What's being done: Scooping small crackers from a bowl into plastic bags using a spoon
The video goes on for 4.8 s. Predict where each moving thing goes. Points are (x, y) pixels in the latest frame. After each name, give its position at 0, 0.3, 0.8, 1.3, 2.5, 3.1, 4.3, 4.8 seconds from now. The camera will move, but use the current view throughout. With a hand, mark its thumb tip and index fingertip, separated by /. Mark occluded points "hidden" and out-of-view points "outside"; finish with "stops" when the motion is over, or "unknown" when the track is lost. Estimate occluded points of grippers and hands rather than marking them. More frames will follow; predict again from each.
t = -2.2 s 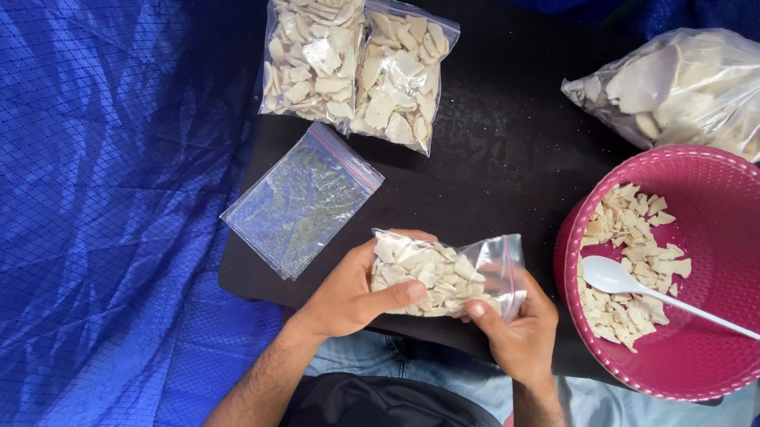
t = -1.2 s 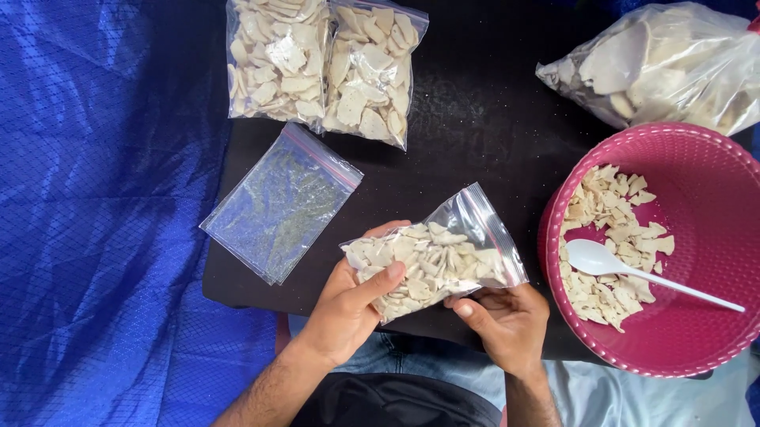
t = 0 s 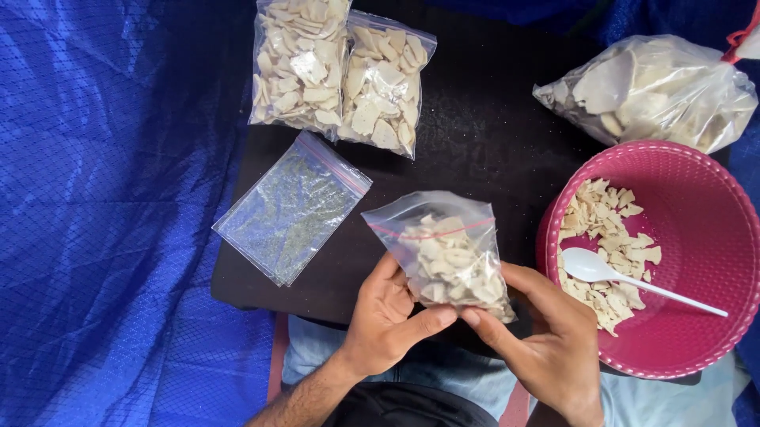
small clear zip bag of crackers: (446, 254) (433, 255) (425, 265) (426, 259) (420, 255) (425, 237) (501, 310) (506, 326)
white plastic spoon: (623, 278) (623, 278) (623, 278) (623, 278) (623, 278) (623, 278) (623, 276) (642, 294)
left hand: (451, 314)/(435, 246) (439, 300)/(421, 245) (421, 317)/(417, 239) (429, 327)/(427, 234) (432, 303)/(431, 238) (428, 283)/(422, 227) (508, 351)/(508, 297) (515, 353)/(515, 314)
right hand: (468, 314)/(487, 266) (458, 314)/(474, 271) (454, 310)/(463, 270) (443, 312)/(468, 272) (458, 296)/(467, 260) (454, 298)/(466, 252) (689, 303)/(655, 278) (675, 311)/(671, 296)

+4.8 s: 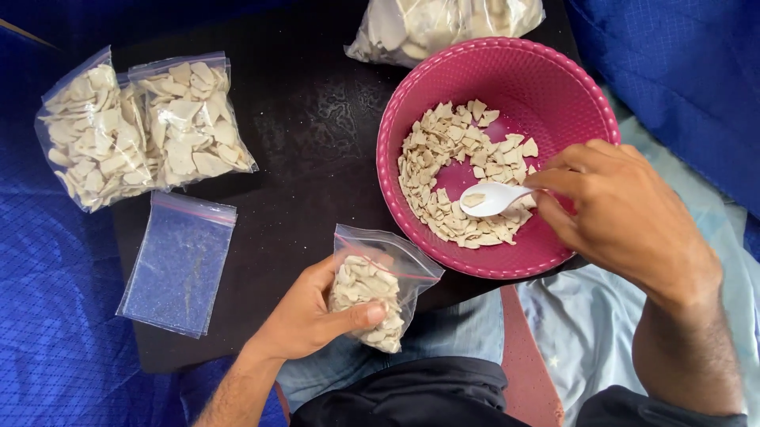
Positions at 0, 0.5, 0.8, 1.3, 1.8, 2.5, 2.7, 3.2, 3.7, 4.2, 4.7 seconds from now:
small clear zip bag of crackers: (376, 287) (387, 291) (362, 282) (369, 283) (366, 276) (363, 255) stops
white plastic spoon: (508, 196) (468, 223) (499, 185) (499, 195) (498, 183) (491, 196) (453, 209) (471, 186) (464, 203) (469, 199) (460, 200)
left hand: (383, 310)/(390, 270) (393, 331)/(399, 274) (366, 304)/(376, 268) (375, 309)/(381, 276) (373, 297)/(383, 256) (362, 260)/(371, 218) (368, 268)/(376, 218) (358, 260)/(372, 220) (359, 262)/(378, 222) (371, 278)/(365, 214) (356, 251)/(375, 222)
right hand: (533, 199)/(530, 186) (511, 228)/(500, 213) (529, 186)/(529, 185) (536, 201)/(523, 185) (530, 195)/(529, 181) (531, 200)/(520, 187) (488, 212)/(487, 206) (496, 190)/(497, 181) (503, 207)/(497, 196) (494, 200)/(493, 192) (500, 203)/(496, 194)

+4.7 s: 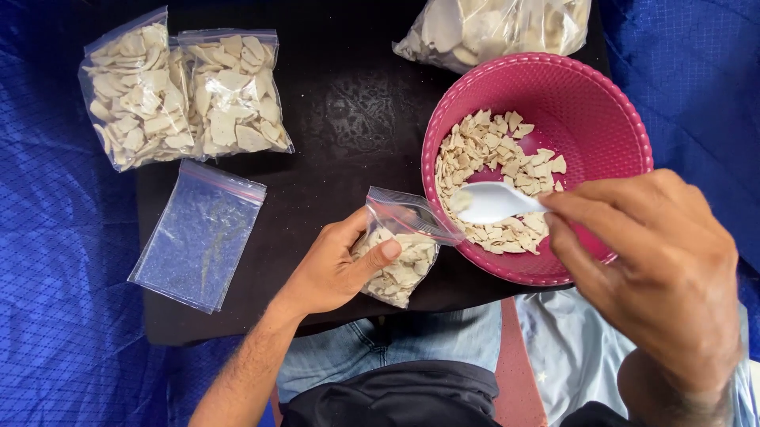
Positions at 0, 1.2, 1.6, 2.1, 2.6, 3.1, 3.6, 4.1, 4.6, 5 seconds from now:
white plastic spoon: (511, 203) (505, 207) (520, 185) (523, 197) (526, 189) (516, 200) (512, 203) (512, 185) (505, 198) (492, 212)
left hand: (399, 242)/(413, 217) (409, 275)/(411, 220) (401, 265)/(402, 225) (406, 274)/(407, 219) (396, 255)/(403, 222) (400, 263)/(405, 221) (401, 272)/(403, 218) stops
right hand: (548, 210)/(548, 201) (539, 217)/(541, 206) (550, 192)/(551, 183) (546, 206)/(544, 195) (554, 198)/(554, 188) (543, 209)/(538, 197) (541, 208)/(534, 198) (549, 196)/(548, 187) (534, 203)/(528, 199) (529, 222)/(527, 211)

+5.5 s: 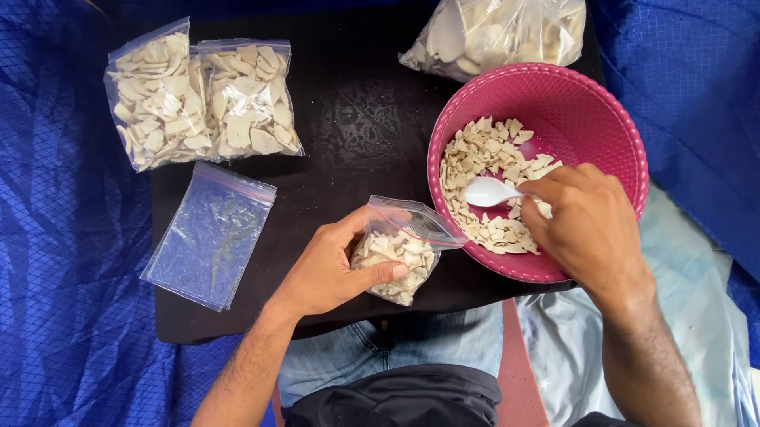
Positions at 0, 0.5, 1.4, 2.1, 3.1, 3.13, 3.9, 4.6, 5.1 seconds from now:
white plastic spoon: (501, 192) (519, 203) (516, 201) (512, 192) (509, 201) (505, 204) (504, 206) (520, 193) (505, 201)
right hand: (527, 198)/(523, 191) (555, 211)/(551, 200) (541, 210)/(538, 202) (539, 200)/(539, 191) (532, 207)/(533, 201) (530, 208)/(530, 202) (528, 209)/(523, 205) (549, 204)/(551, 192) (528, 206)/(522, 201)

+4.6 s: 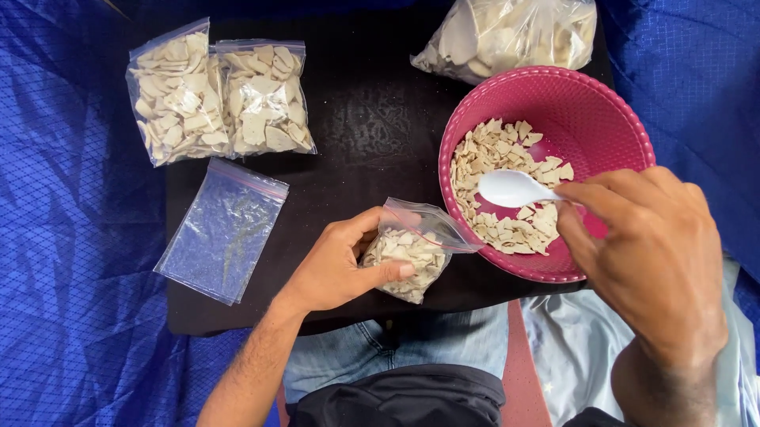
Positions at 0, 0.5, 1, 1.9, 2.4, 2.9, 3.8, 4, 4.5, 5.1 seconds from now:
small clear zip bag of crackers: (411, 251) (412, 250) (413, 250) (410, 249) (406, 247) (388, 248) (376, 258) (373, 255) (348, 222) (322, 201)
white plastic spoon: (530, 191) (513, 200) (501, 201) (525, 196) (484, 204) (424, 220) (409, 232) (408, 229) (376, 242) (345, 297)
left hand: (412, 270)/(416, 227) (411, 266)/(417, 229) (416, 272)/(420, 227) (407, 252)/(414, 228) (407, 255)/(412, 223) (350, 235)/(377, 199) (253, 151)/(419, 160) (212, 142)/(376, 123) (355, 230)/(361, 203) (327, 227)/(319, 180)
right hand: (558, 202)/(561, 191) (536, 206)/(530, 201) (532, 215)/(533, 204) (556, 205)/(554, 196) (509, 223)/(509, 197) (435, 237)/(436, 229) (438, 228)/(417, 228) (440, 226)/(417, 228) (386, 252)/(377, 242) (375, 306)/(369, 285)

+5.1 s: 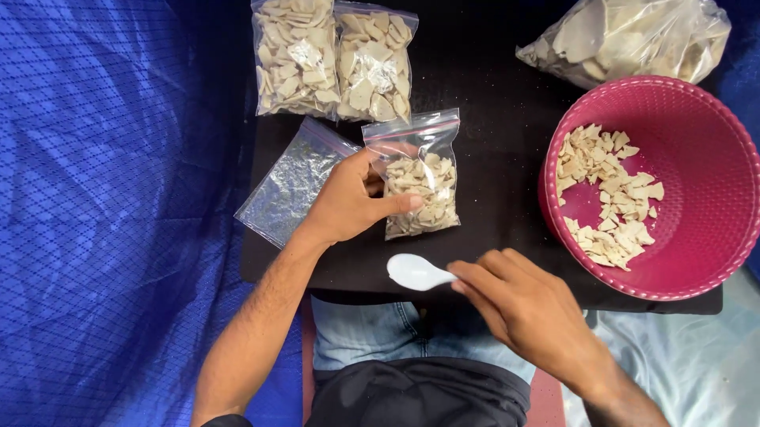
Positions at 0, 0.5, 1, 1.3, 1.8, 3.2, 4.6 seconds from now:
small clear zip bag of crackers: (418, 177) (398, 178) (395, 191) (394, 189) (383, 175) (483, 228) (498, 229)
white plastic spoon: (427, 275) (413, 276) (419, 260) (423, 258) (429, 258) (616, 193) (612, 201)
left hand: (420, 203)/(418, 156) (401, 200)/(399, 156) (393, 216)/(401, 168) (390, 213)/(398, 167) (385, 199)/(385, 151) (479, 250)/(477, 214) (495, 275)/(490, 212)
right hand: (459, 289)/(453, 267) (437, 289)/(438, 273) (444, 273)/(448, 262) (446, 272)/(451, 260) (455, 270)/(454, 256) (646, 208)/(645, 202) (643, 205)/(656, 227)

